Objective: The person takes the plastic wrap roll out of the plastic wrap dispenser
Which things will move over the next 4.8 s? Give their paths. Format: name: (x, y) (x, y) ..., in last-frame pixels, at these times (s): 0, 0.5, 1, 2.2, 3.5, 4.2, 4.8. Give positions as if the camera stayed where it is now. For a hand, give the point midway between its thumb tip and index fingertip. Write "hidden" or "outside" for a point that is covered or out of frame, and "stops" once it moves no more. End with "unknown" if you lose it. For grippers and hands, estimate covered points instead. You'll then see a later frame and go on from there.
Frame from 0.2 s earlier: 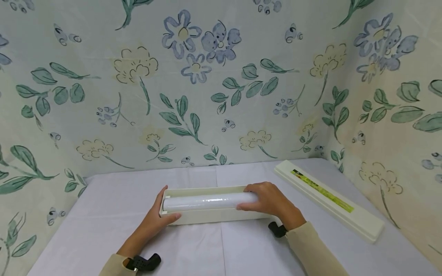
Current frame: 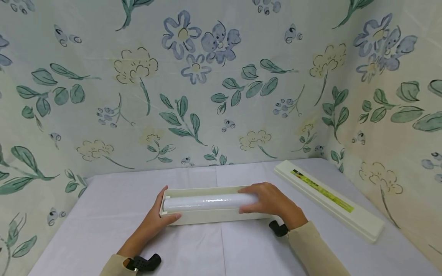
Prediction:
white plastic wrap roll: (215, 202) (216, 203) (221, 202) (233, 196) (247, 184) (254, 178) (260, 176)
right hand: (242, 203) (242, 202) (246, 201) (258, 196) (272, 187) (278, 183) (283, 180)

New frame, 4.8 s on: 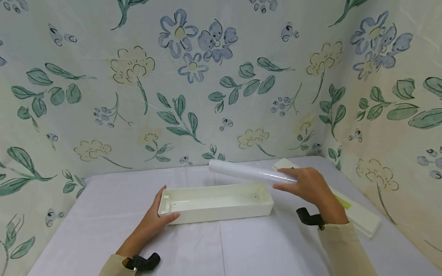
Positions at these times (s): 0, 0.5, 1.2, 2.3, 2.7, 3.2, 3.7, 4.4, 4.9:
white plastic wrap roll: (258, 175) (261, 173) (267, 173) (274, 175) (276, 176) (277, 177) stops
right hand: (280, 178) (285, 178) (291, 179) (297, 179) (299, 180) (300, 181) (302, 181) stops

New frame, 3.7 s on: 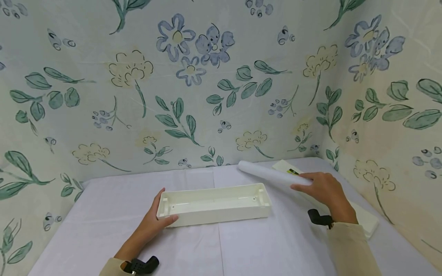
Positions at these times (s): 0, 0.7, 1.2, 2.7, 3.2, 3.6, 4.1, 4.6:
right hand: (300, 182) (301, 183) (301, 184) (303, 191) (303, 193) (303, 195) (303, 197) (304, 198)

